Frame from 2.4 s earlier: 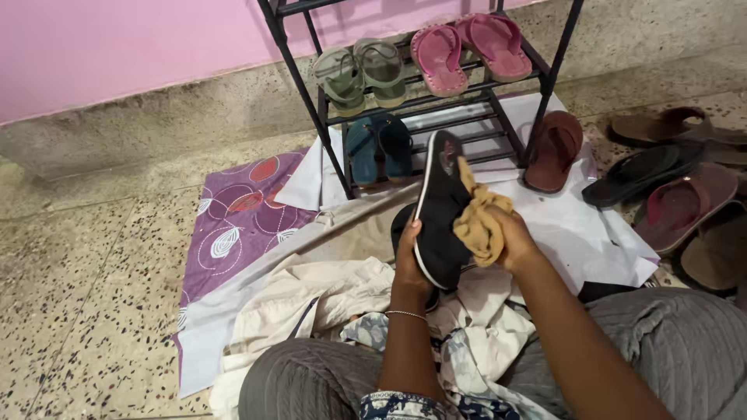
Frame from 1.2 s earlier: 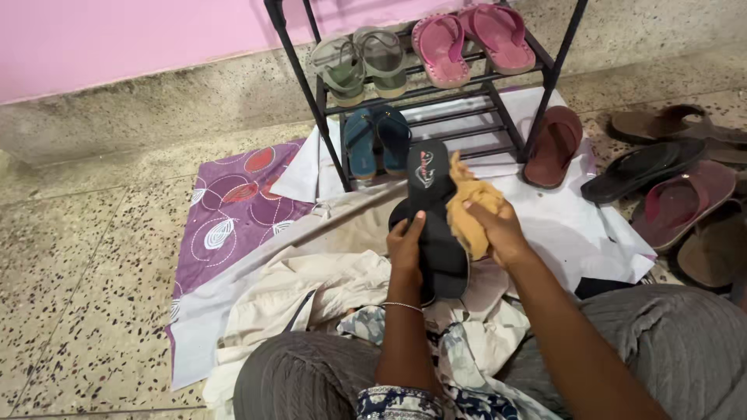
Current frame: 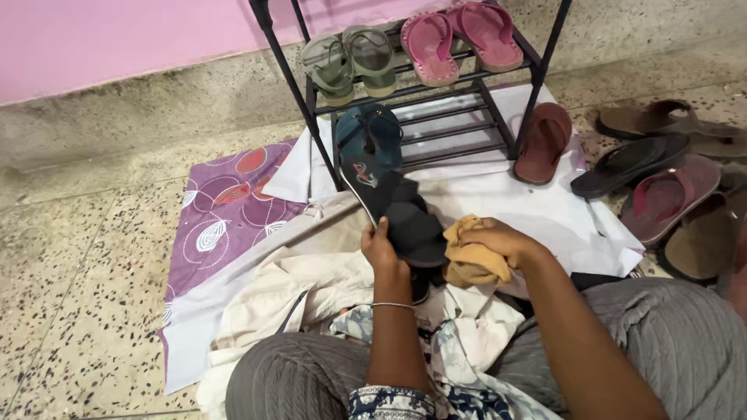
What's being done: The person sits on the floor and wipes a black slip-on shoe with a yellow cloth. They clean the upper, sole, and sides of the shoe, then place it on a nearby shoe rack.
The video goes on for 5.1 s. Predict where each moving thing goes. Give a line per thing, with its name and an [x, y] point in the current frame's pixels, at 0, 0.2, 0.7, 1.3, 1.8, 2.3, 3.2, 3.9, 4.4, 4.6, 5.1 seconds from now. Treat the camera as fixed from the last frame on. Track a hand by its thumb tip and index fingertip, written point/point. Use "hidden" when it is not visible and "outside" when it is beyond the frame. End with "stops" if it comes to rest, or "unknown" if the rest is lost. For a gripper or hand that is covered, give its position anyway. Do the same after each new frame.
black sandal with white trim: [397, 212] [389, 209] [405, 198] [407, 214] [444, 219] [453, 228] [443, 219] [413, 207] [408, 193] [430, 205] [414, 196]
yellow cloth: [473, 254] [464, 232] [455, 242] [480, 219] [463, 220] [475, 197] [464, 213] [449, 224] [438, 235] [451, 217] [447, 240]
left hand: [383, 218]/[379, 217] [399, 222]/[382, 215] [401, 211]/[413, 200] [404, 209]/[396, 210] [448, 233]/[440, 219] [458, 242]/[449, 224] [454, 232]/[438, 202] [416, 208]/[406, 196] [399, 202]/[414, 200] [418, 203]/[428, 203] [403, 204]/[414, 205]
right hand: [461, 234]/[456, 232] [455, 225]/[453, 211] [446, 244]/[435, 223] [488, 199]/[479, 194] [456, 209]/[466, 183] [469, 195]/[478, 174] [461, 204]/[466, 178] [445, 222]/[441, 199] [429, 231]/[426, 206] [442, 215]/[444, 185] [439, 238]/[428, 213]

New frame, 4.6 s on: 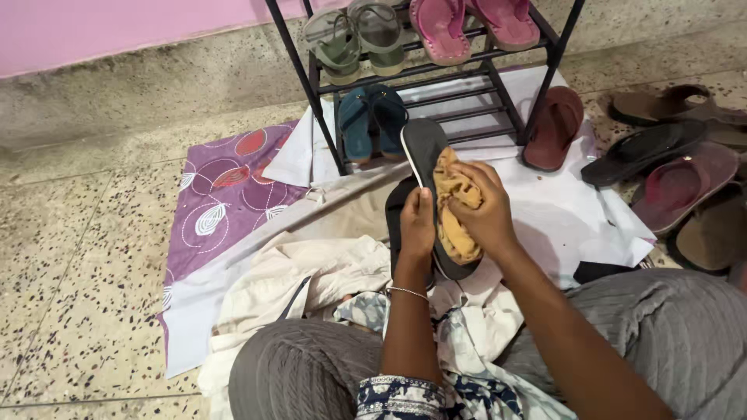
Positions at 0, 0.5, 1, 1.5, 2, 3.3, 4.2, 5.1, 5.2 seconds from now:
black sandal with white trim: [434, 192] [418, 183] [458, 211] [440, 190] [411, 183] [438, 196] [431, 204] [446, 201] [434, 203]
yellow cloth: [456, 204] [452, 228] [478, 182] [475, 191] [476, 221] [482, 187] [484, 194] [492, 173] [479, 182]
left hand: [422, 190]/[432, 190] [407, 191]/[417, 192] [460, 212]/[456, 195] [442, 198]/[439, 182] [414, 190]/[406, 174] [415, 198]/[426, 181] [435, 195]/[411, 176] [446, 210]/[423, 171] [436, 208]/[409, 171]
right hand: [448, 202]/[450, 171] [444, 226]/[433, 200] [478, 183]/[486, 151] [470, 185]/[473, 155] [469, 204]/[469, 187] [464, 202]/[460, 179] [480, 194]/[477, 171] [490, 177]/[495, 155] [474, 188]/[475, 164]

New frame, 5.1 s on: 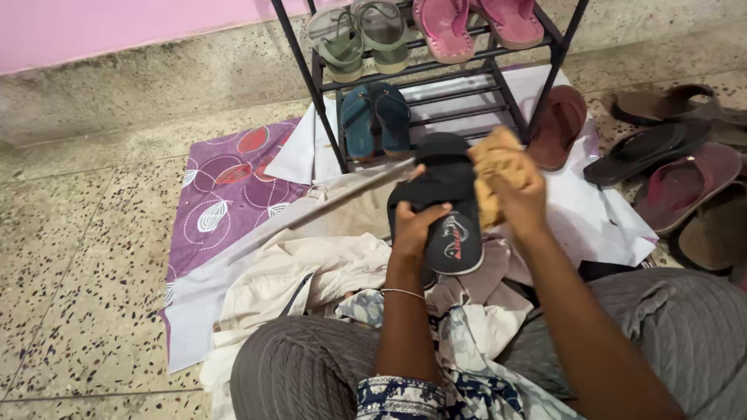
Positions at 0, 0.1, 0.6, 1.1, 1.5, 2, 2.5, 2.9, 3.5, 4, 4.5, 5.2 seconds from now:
black sandal with white trim: [448, 201] [436, 202] [409, 202] [429, 187] [435, 190] [438, 184] [431, 190] [414, 192] [444, 180] [416, 174] [449, 186] [475, 191]
yellow cloth: [495, 173] [482, 181] [479, 206] [473, 204] [475, 207] [479, 200] [466, 202] [457, 203] [474, 189] [441, 209] [520, 171] [519, 168]
left hand: [448, 210]/[424, 170] [438, 207]/[411, 170] [408, 203]/[378, 179] [418, 199]/[409, 163] [441, 190]/[433, 192] [430, 191]/[427, 192] [428, 190]/[440, 186] [422, 189]/[431, 186] [426, 189]/[447, 181] [419, 192]/[434, 183] [448, 195]/[438, 180] [470, 223]/[464, 186]
right hand: [493, 177]/[498, 154] [476, 187]/[478, 164] [480, 200]/[470, 176] [456, 202]/[462, 176] [462, 201]/[470, 179] [465, 195]/[473, 171] [455, 203]/[460, 176] [449, 210]/[447, 179] [464, 192]/[469, 164] [432, 217]/[427, 195] [506, 170]/[523, 149] [511, 172]/[512, 151]

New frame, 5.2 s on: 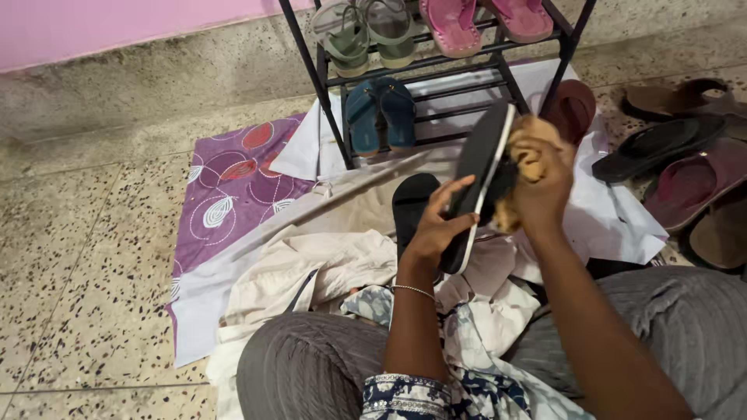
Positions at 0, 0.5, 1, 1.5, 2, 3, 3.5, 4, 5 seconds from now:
black sandal with white trim: [480, 187] [456, 187] [488, 205] [476, 189] [442, 185] [413, 195] [419, 185] [412, 178] [398, 186]
yellow cloth: [525, 163] [544, 150] [538, 162] [533, 183] [497, 194] [485, 216] [478, 207] [467, 218] [453, 228]
left hand: [475, 220]/[469, 182] [459, 211]/[448, 177] [481, 224]/[487, 193] [449, 201]/[458, 182] [434, 191]/[437, 179] [401, 188]/[403, 185] [411, 187]/[419, 172] [410, 187]/[405, 168] [393, 192]/[391, 177]
right hand: [517, 167]/[519, 146] [521, 158]/[533, 139] [529, 152]/[542, 134] [535, 162]/[532, 156] [499, 173]/[486, 165] [483, 193]/[468, 195] [479, 190]/[469, 182] [465, 202]/[459, 194] [447, 221]/[438, 208]

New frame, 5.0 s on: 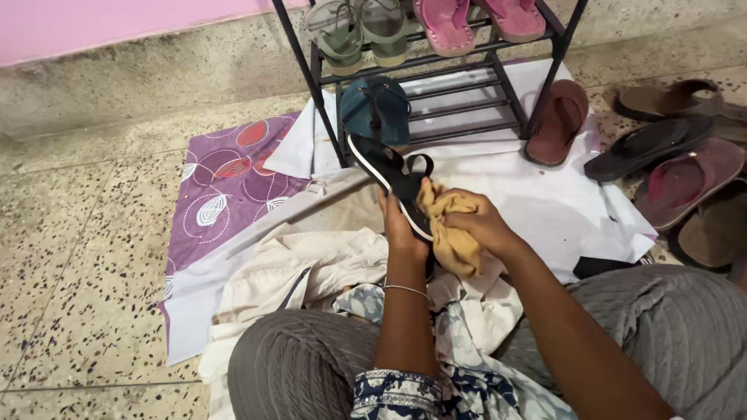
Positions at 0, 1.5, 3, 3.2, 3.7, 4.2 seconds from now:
black sandal with white trim: [397, 184] [397, 187] [404, 180] [405, 183] [431, 186] [418, 189]
yellow cloth: [452, 226] [443, 209] [450, 223] [463, 225] [484, 200] [484, 215]
left hand: [392, 189]/[390, 175] [398, 187]/[387, 177] [405, 189]/[395, 173] [401, 190]/[396, 179] [423, 187]/[426, 184] [408, 189]/[413, 191]
right hand: [446, 219]/[437, 206] [442, 212]/[437, 191] [452, 235]/[433, 216] [464, 228]/[447, 213] [480, 198]/[474, 173] [486, 215]/[470, 198]

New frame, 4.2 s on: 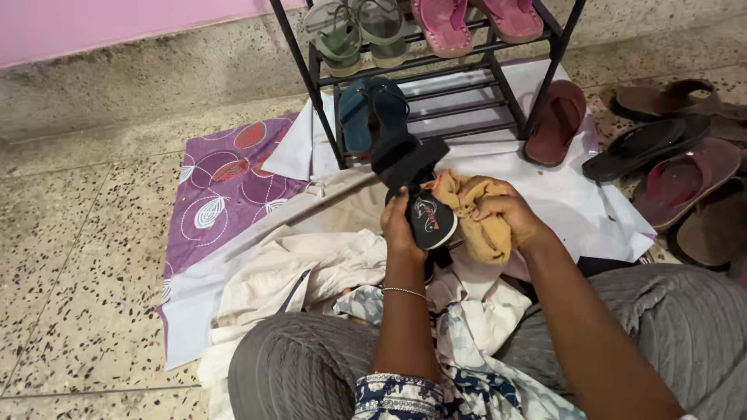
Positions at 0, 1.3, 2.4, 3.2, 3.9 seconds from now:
black sandal with white trim: [414, 189] [481, 205] [441, 211] [451, 220] [463, 211]
yellow cloth: [480, 215] [552, 165] [481, 192] [456, 168] [499, 181]
left hand: [404, 189]/[410, 191] [466, 222]/[471, 205] [419, 188]/[433, 189] [450, 198]/[447, 181] [459, 199]/[459, 187]
right hand: [482, 215]/[466, 197] [546, 160]/[559, 140] [479, 198]/[471, 179] [451, 195]/[443, 150] [491, 174]/[490, 141]

